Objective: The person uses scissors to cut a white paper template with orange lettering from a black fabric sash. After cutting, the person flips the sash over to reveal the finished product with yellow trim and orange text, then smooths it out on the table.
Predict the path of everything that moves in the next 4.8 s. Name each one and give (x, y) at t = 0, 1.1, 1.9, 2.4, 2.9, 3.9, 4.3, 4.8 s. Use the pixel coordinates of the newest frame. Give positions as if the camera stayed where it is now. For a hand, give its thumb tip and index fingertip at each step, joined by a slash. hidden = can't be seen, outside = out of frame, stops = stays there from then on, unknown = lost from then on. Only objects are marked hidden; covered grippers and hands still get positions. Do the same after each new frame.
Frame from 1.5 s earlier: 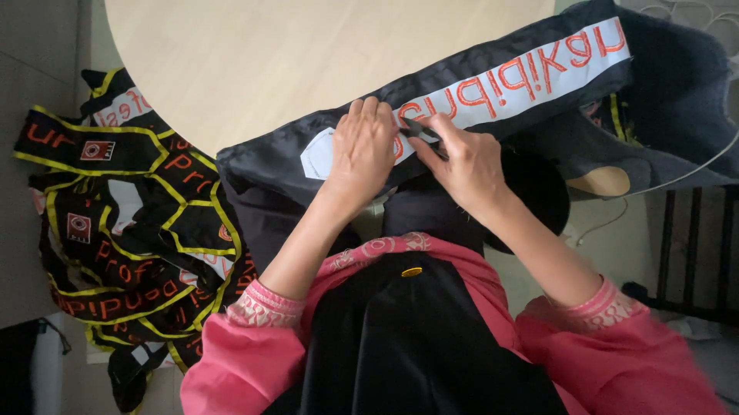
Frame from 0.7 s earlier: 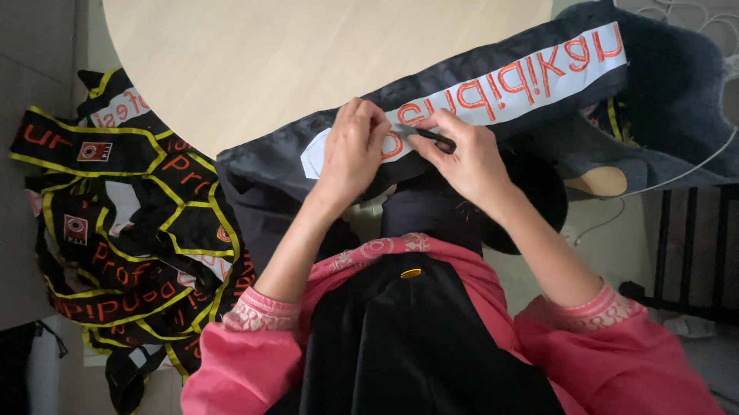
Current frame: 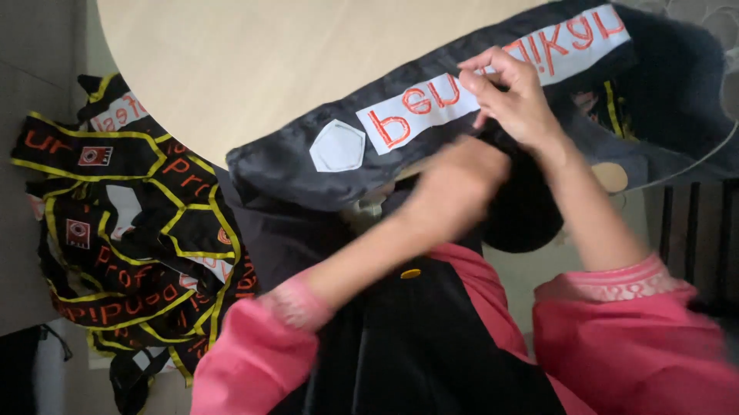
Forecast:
black sash with yellow trim and orange lettering: (439, 98) (437, 96) (356, 79) (361, 59) (340, 99) outside (397, 85) (354, 21)
black thread snips: (491, 81) (492, 74) (421, 70) outside outside outside stops
left hand: (486, 183)/(491, 182) (406, 173)/(388, 118) (380, 212)/(384, 203) (350, 116)/(357, 121) (275, 123)/(280, 116) (343, 44)/(367, 43) (377, 125)/(365, 145) (289, 46)/outside
right hand: (461, 79)/(460, 73) (470, 66)/(472, 68) (410, 70)/(414, 67) (422, 7)/outside (389, 8)/outside outside (423, 4)/(389, 20) (440, 67)/(442, 105)

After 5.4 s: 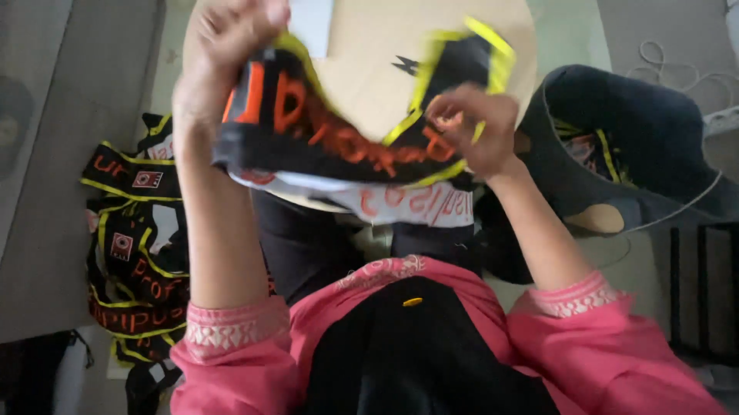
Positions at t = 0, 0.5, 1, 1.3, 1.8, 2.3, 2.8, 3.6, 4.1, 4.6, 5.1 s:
black sash with yellow trim and orange lettering: (335, 144) (343, 123) (320, 100) (249, 111) (217, 116) (299, 108) (343, 120) (336, 119) (335, 97) (350, 111) (344, 115)
black thread snips: (408, 66) (380, 36) (351, 33) stops
left hand: (287, 14)/(298, 9) (240, 17)/(261, 14) outside (134, 6)/outside (14, 44)/outside (66, 58)/(69, 19) (354, 136)/(314, 70) (263, 152)/(239, 96) (340, 143)/(327, 73) (326, 160)/(335, 92) (292, 107)/(287, 83)
right hand: (439, 126)/(431, 117) (391, 44)/(384, 40) (339, 117)/(321, 104) (424, 206)/(408, 189) (367, 205)/(367, 189) (467, 125)/(460, 111) (450, 88)/(468, 81) (536, 106)/(540, 101) (389, 72)/(407, 60) (490, 51)/(496, 52) (498, 57)/(505, 51)

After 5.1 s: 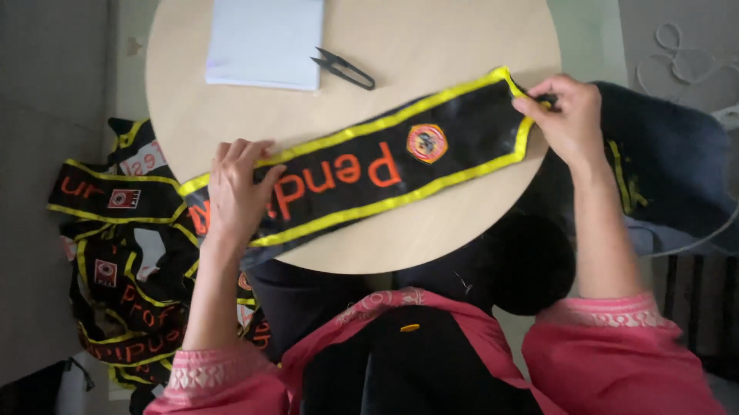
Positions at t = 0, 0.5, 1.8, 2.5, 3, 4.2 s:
black sash with yellow trim and orange lettering: (341, 175) (343, 185) (355, 171) (363, 165) (344, 176) (334, 178)
left hand: (281, 169)/(273, 143) (244, 204)/(226, 195) (209, 209)/(196, 217) (364, 218)/(359, 173) (241, 264)/(230, 246) (169, 270)/(157, 275)
right hand: (515, 103)/(524, 97) (524, 102)/(529, 93) (561, 74)/(564, 68) (406, 183)/(399, 150) (427, 173)/(441, 123) (431, 170)/(443, 121)

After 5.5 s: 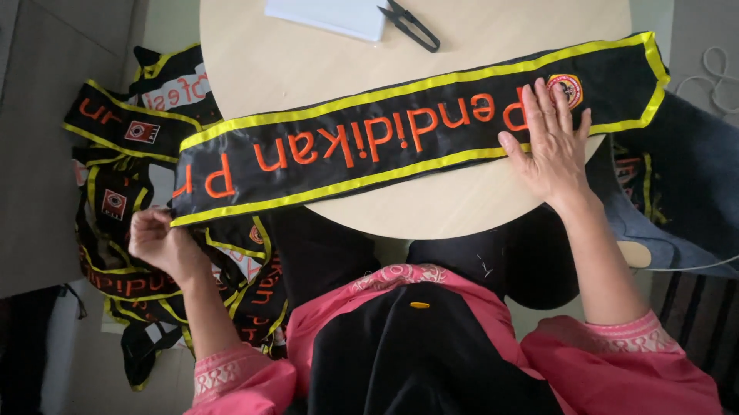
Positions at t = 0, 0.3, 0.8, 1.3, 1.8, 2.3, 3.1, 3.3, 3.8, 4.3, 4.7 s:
black sash with yellow trim and orange lettering: (398, 133) (402, 130) (406, 131) (400, 127) (400, 127) (398, 122) (390, 118) stops
black thread snips: (410, 25) (410, 25) (410, 25) (406, 28) (406, 51) (440, 129) (428, 129) stops
left hand: (174, 222)/(169, 219) (192, 209)/(170, 208) (222, 220)/(198, 204) (394, 174)/(402, 149) (395, 177)/(404, 150) stops
right hand: (504, 136)/(525, 88) (506, 135)/(528, 87) (503, 137)/(528, 91) (420, 49)/(418, 8) (408, 63)/(417, 50) (429, 142)/(413, 119) (418, 137)/(403, 120) (418, 136)/(403, 120) (423, 140)/(411, 124) (425, 145)/(416, 133) (424, 143)/(414, 133)

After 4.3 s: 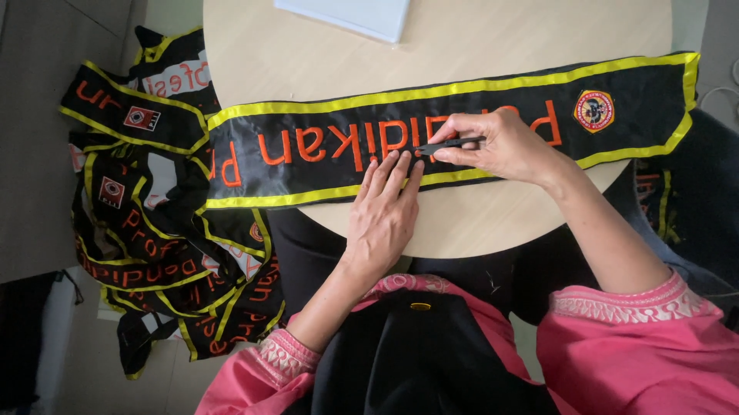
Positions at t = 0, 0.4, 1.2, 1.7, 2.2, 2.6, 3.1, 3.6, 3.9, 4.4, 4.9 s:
black sash with yellow trim and orange lettering: (404, 130) (404, 132) (403, 135) (421, 133) (419, 134) (415, 138) (417, 137) (420, 135) (419, 136) (403, 141) (386, 139)
black thread snips: (448, 144) (448, 145) (454, 153) (452, 149) (449, 152) (461, 144) (453, 153) (450, 154) (449, 153) (420, 159) (402, 155)
left hand: (409, 198)/(421, 167) (409, 197)/(420, 168) (412, 193)/(421, 167) (414, 149)/(411, 147) (409, 143)/(408, 144) (386, 171)/(395, 152) (396, 152)/(409, 153) (399, 151)/(408, 151) (409, 153)/(410, 155) (362, 176)/(363, 171) (364, 182)/(366, 170)
right hand: (442, 161)/(433, 147) (442, 159)/(432, 147) (439, 161)/(431, 147) (441, 164)/(436, 149) (430, 158)/(427, 149) (436, 151)/(437, 128) (432, 165)/(431, 143) (429, 167)/(433, 149) (431, 164)/(435, 150) (407, 169)/(407, 152) (392, 166)/(391, 150)

